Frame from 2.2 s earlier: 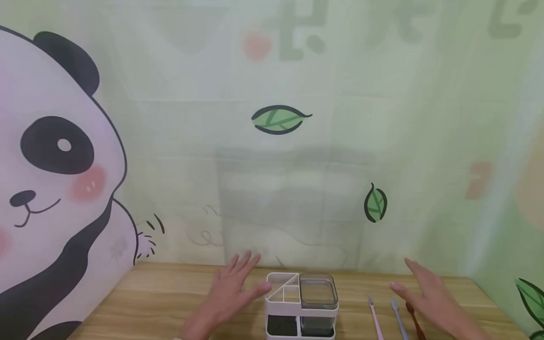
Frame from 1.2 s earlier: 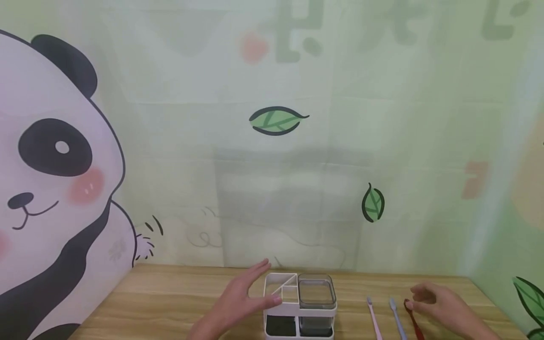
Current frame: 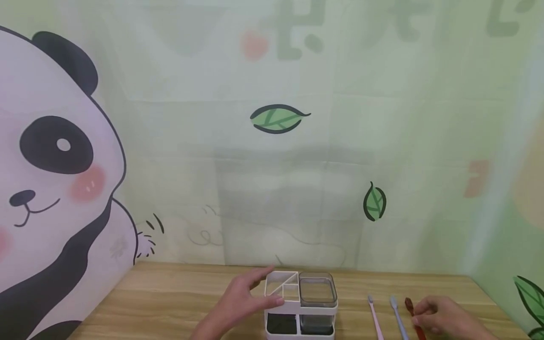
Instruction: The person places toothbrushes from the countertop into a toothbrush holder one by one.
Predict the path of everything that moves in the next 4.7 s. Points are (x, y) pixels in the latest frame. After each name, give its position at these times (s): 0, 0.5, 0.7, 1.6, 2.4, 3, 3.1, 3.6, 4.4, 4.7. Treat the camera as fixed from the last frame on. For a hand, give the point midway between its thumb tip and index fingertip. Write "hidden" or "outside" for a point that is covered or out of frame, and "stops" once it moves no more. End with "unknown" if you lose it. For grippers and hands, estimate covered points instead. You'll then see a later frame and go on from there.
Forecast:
red toothbrush: (419, 328) (419, 328) (419, 327) (417, 315) (406, 286) (378, 262) (373, 259) (346, 252) (315, 250) (307, 258)
right hand: (400, 307) (400, 310) (400, 311) (397, 298) (386, 256) (367, 236) (363, 233) (340, 227) (312, 229) (305, 235)

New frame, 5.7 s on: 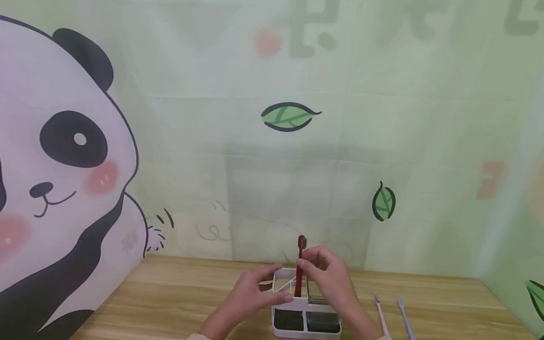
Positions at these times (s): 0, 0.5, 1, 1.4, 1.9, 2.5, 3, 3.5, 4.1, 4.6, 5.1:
right hand: (293, 252) (290, 258) (288, 262) (288, 261) (290, 261) (317, 248) (344, 251) (360, 258) (377, 268) (388, 281) (394, 295)

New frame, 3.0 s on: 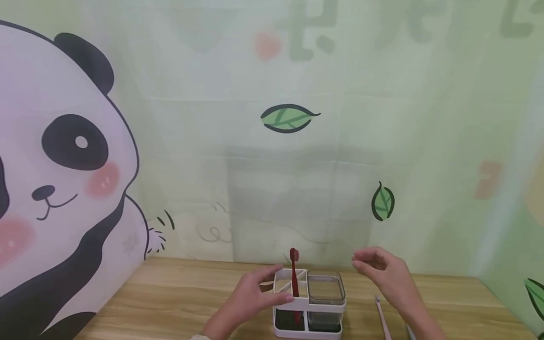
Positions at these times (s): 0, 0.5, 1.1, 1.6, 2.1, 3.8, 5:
light blue toothbrush: (410, 331) (410, 331) (410, 331) (410, 331) (410, 331) hidden (406, 291)
right hand: (343, 251) (360, 258) (377, 268) (387, 281) (394, 294) unknown

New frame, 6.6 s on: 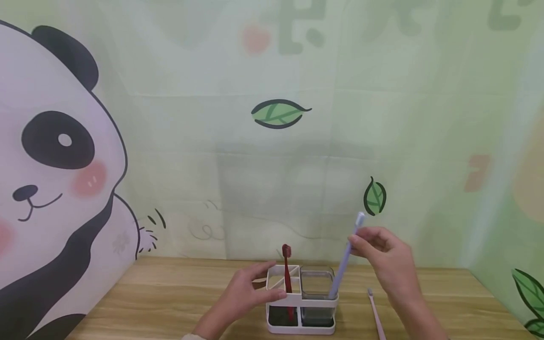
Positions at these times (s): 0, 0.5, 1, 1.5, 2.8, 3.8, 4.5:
light blue toothbrush: (346, 256) (330, 250) (314, 251) (302, 263) (298, 280) stops
right hand: (342, 230) (329, 226) (315, 227) (301, 238) (292, 256) (292, 257) (296, 255)

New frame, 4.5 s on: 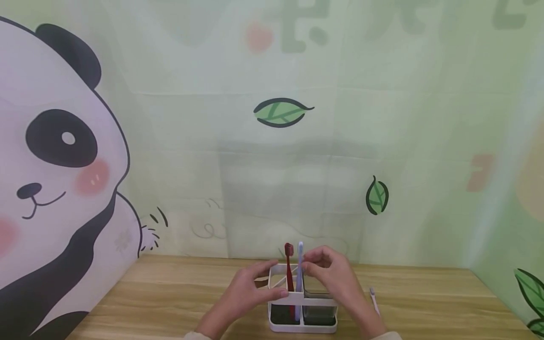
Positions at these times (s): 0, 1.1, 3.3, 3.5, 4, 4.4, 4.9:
pink toothbrush: (377, 311) (377, 311) (384, 320) (384, 317) (382, 304) (377, 298) (370, 280)
right hand: (298, 254) (343, 254) (364, 292) (365, 290) (360, 274) (357, 262) (355, 246)

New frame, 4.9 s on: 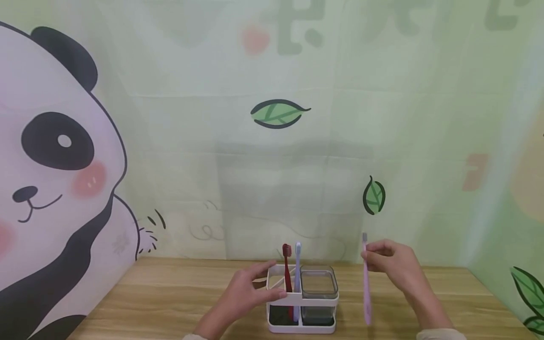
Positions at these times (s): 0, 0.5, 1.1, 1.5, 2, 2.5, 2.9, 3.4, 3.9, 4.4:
pink toothbrush: (366, 280) (358, 264) (339, 255) (326, 251) (311, 255) (303, 267) (299, 277) (298, 280) (297, 281) hidden
right hand: (353, 246) (350, 233) (338, 227) (327, 226) (313, 231) (302, 239) (296, 246) (295, 253) (294, 256) unknown

